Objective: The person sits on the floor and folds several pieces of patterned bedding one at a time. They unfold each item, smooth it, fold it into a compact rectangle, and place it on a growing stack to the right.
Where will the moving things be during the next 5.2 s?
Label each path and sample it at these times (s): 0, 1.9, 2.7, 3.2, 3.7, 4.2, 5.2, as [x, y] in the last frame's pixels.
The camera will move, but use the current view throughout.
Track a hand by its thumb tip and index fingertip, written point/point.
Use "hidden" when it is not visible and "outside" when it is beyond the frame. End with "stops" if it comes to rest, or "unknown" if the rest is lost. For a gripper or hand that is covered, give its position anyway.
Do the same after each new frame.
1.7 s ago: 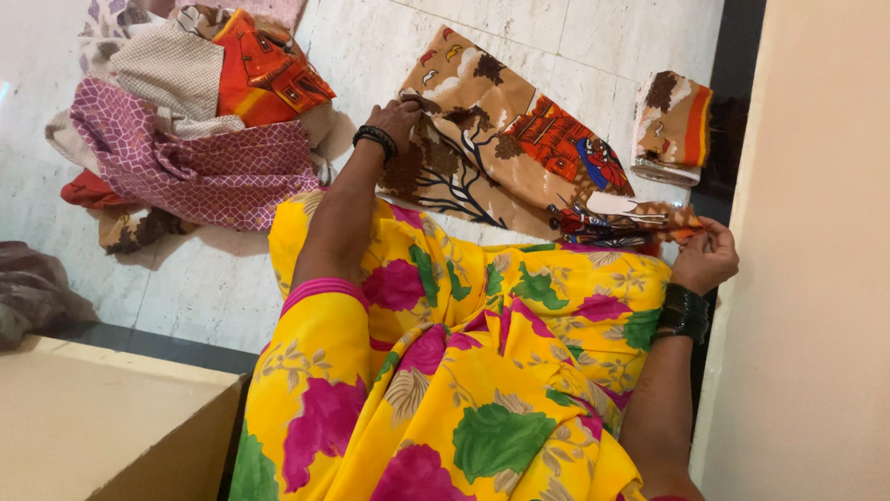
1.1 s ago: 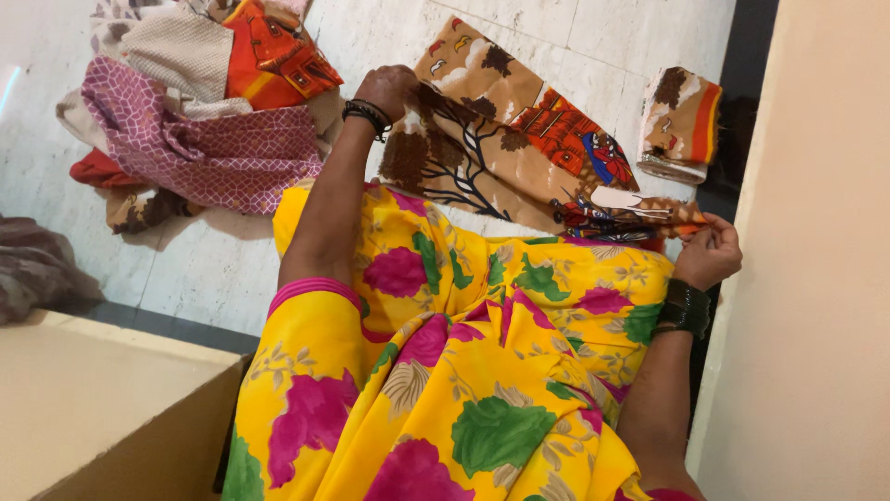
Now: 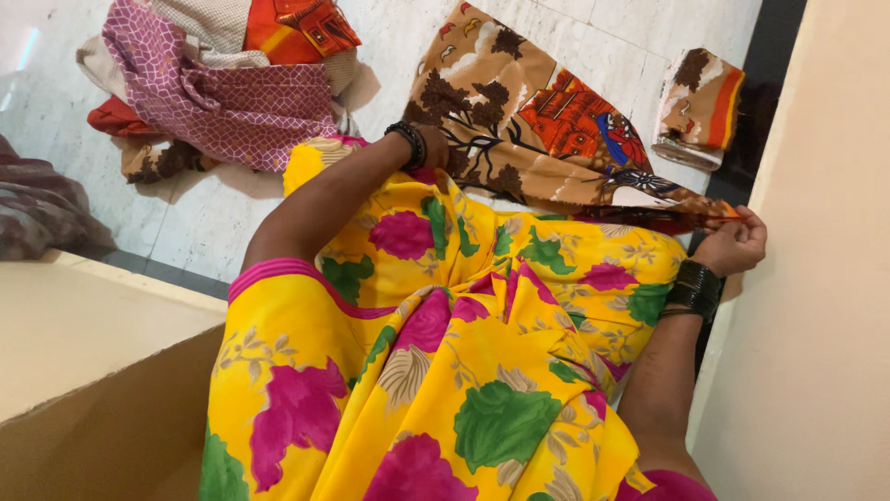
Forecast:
brown and orange printed pillowcase: [535, 132] [595, 13] [553, 90] [524, 84] [466, 79] [483, 104] [510, 129]
right hand: [735, 220]/[740, 209] outside [685, 167]/[679, 165] [654, 65]/[655, 63] [389, 132]/[394, 103] [490, 173]/[497, 161] [584, 92]/[583, 77]

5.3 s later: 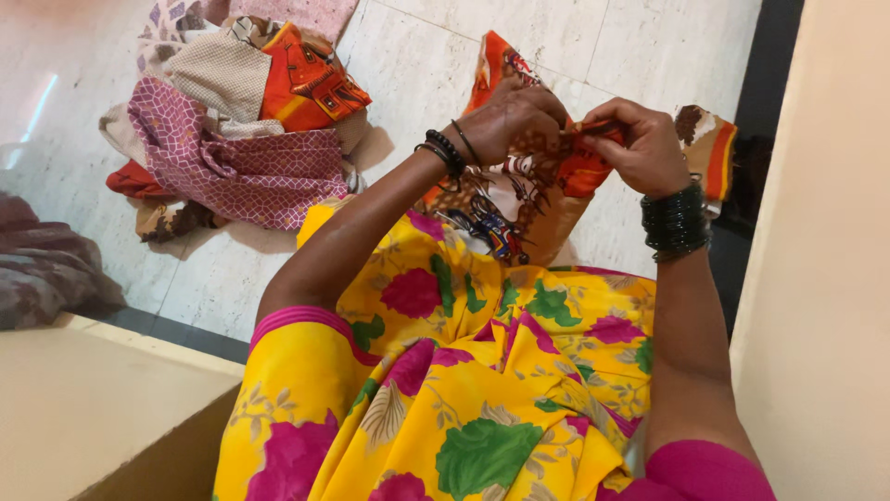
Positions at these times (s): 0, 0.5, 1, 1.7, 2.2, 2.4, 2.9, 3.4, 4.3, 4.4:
brown and orange printed pillowcase: [521, 174] [596, 208] [592, 235] [576, 181] [613, 65] [561, 100] [520, 134] [524, 123] [536, 102] [540, 100]
left hand: [524, 141]/[548, 142] [457, 140]/[507, 143] [565, 216]/[604, 204] [471, 72]/[502, 70] unknown
right hand: [590, 138]/[587, 125] [686, 170]/[687, 161] [648, 191]/[653, 183] [741, 142]/[733, 114] [769, 98]/[757, 86] [665, 167]/[655, 159] [576, 188]/[585, 189] [514, 141]/[526, 115] [530, 94]/[548, 64] [531, 92]/[551, 64]

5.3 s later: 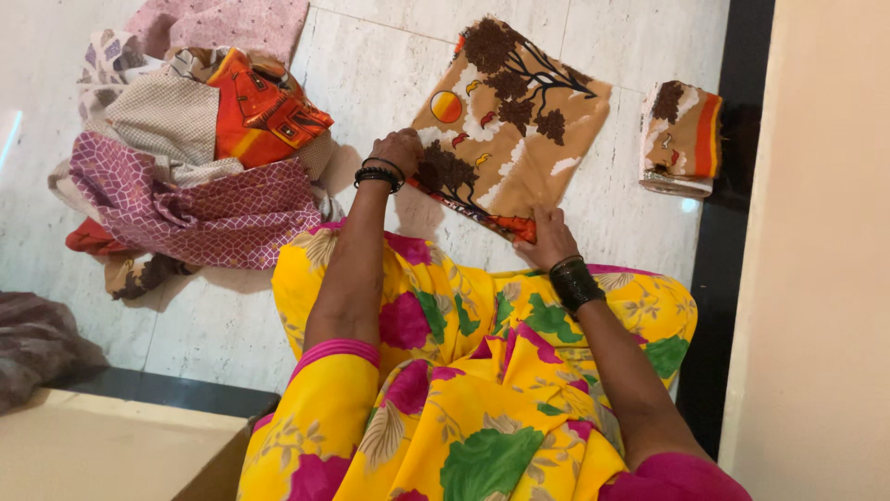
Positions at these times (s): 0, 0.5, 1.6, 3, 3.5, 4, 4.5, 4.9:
brown and orange printed pillowcase: [503, 132] [504, 136] [503, 179] [502, 139] [503, 140] [515, 157] [481, 146] [471, 141]
left hand: [413, 159]/[420, 159] [429, 202]/[436, 200] [429, 180]/[444, 156] [461, 181]/[482, 143] [460, 187]/[489, 156] [485, 206]/[515, 177] [435, 123]/[445, 112] [445, 145]/[446, 124]
right hand: [516, 242]/[532, 203] [549, 215]/[552, 208] [594, 174]/[590, 174] [522, 180]/[534, 147] [561, 169]/[590, 163] [579, 173]/[585, 163] [460, 158]/[471, 136] [456, 202]/[460, 170]

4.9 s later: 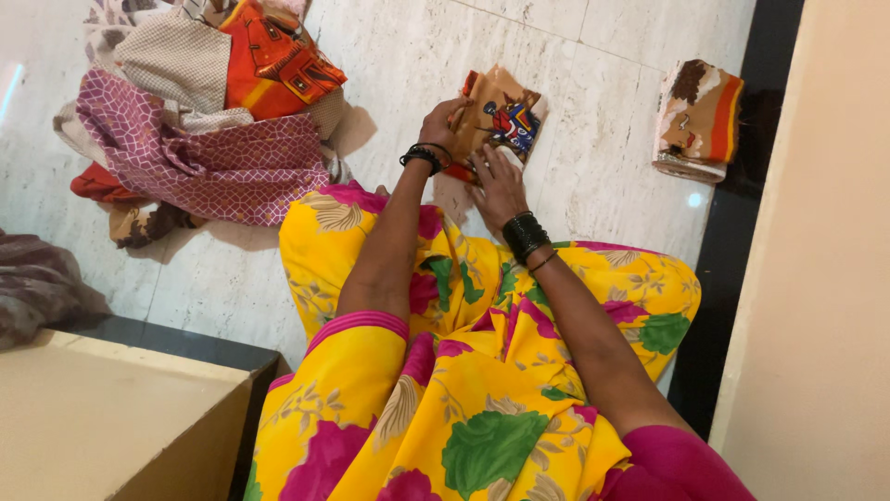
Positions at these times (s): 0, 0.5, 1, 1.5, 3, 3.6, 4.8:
brown and orange printed pillowcase: [495, 122] [500, 149] [657, 110] [711, 117] [687, 122] stops
magenta lattice-patterned pillowcase: [199, 160] [199, 160] [199, 160] [199, 160] [209, 159] [205, 165] [458, 146]
left hand: [463, 124]/[466, 102] [462, 150]/[466, 147] [449, 130]/[473, 118] [453, 133]/[481, 120] [225, 146]/[252, 116] [246, 167]/[267, 139] [453, 88]/[489, 43]
right hand: [471, 184]/[478, 152] [517, 165]/[542, 155] [663, 113]/[680, 90] [669, 127]/[693, 113] [458, 233]/[487, 174] [457, 234]/[486, 176] [507, 192]/[508, 185]

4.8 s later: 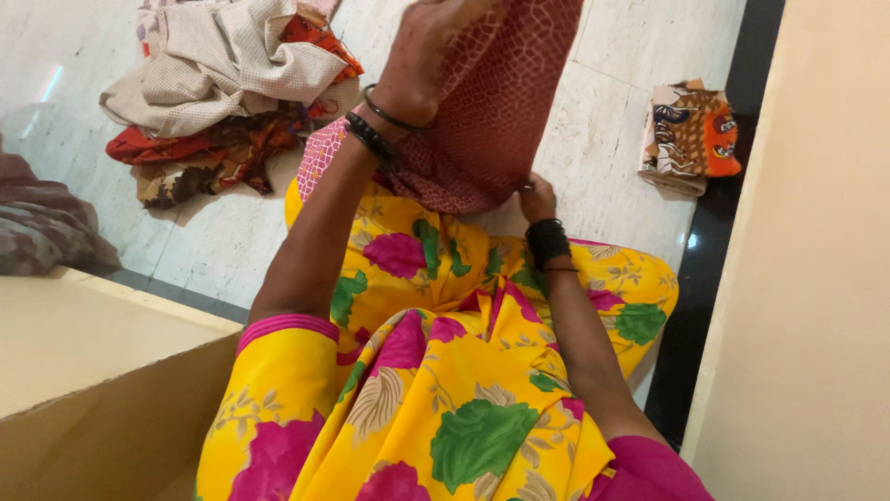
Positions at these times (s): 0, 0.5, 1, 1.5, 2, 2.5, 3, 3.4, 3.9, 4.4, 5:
magenta lattice-patterned pillowcase: [473, 118] [502, 93] [496, 89] [492, 85] [501, 68] [501, 56] [501, 58] [495, 59] [504, 47] [502, 48] [503, 38]
right hand: [516, 178]/[518, 172] [701, 168]/[701, 163] [634, 66]/[671, 26] [552, 152]/[573, 123] [537, 138]/[571, 103] [542, 142]/[577, 93] [508, 186]/[524, 136] [480, 191]/[484, 152] [551, 143]/[573, 135] [501, 81]/[525, 54] [538, 57]/[565, 28]

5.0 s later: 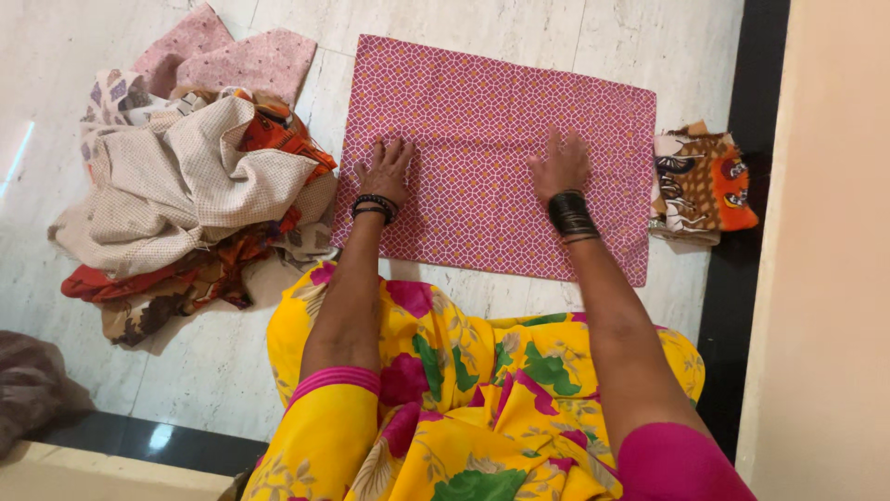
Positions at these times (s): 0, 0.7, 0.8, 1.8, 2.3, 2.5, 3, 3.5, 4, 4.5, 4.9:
magenta lattice-patterned pillowcase: [495, 160] [495, 156] [496, 155] [504, 151] [510, 165] [483, 167] [430, 166] [493, 169] [495, 170] stops
left hand: [390, 186]/[412, 142] [392, 192]/[416, 147] [395, 190]/[417, 145] [431, 217]/[456, 188] [377, 175]/[410, 147] [344, 163]/[368, 124] [348, 166]/[374, 131] [432, 205]/[450, 184] [434, 201]/[450, 185] [434, 199]/[444, 190] [430, 199]/[442, 190]
right hand: [532, 160]/[556, 129] [573, 141]/[598, 112] [547, 167]/[567, 131] [637, 232]/[645, 232] [633, 209]/[636, 194] [573, 172]/[592, 144] [386, 233]/[384, 196] [522, 236]/[527, 200] [476, 156]/[481, 135] [459, 132]/[472, 97] [547, 147]/[565, 121]

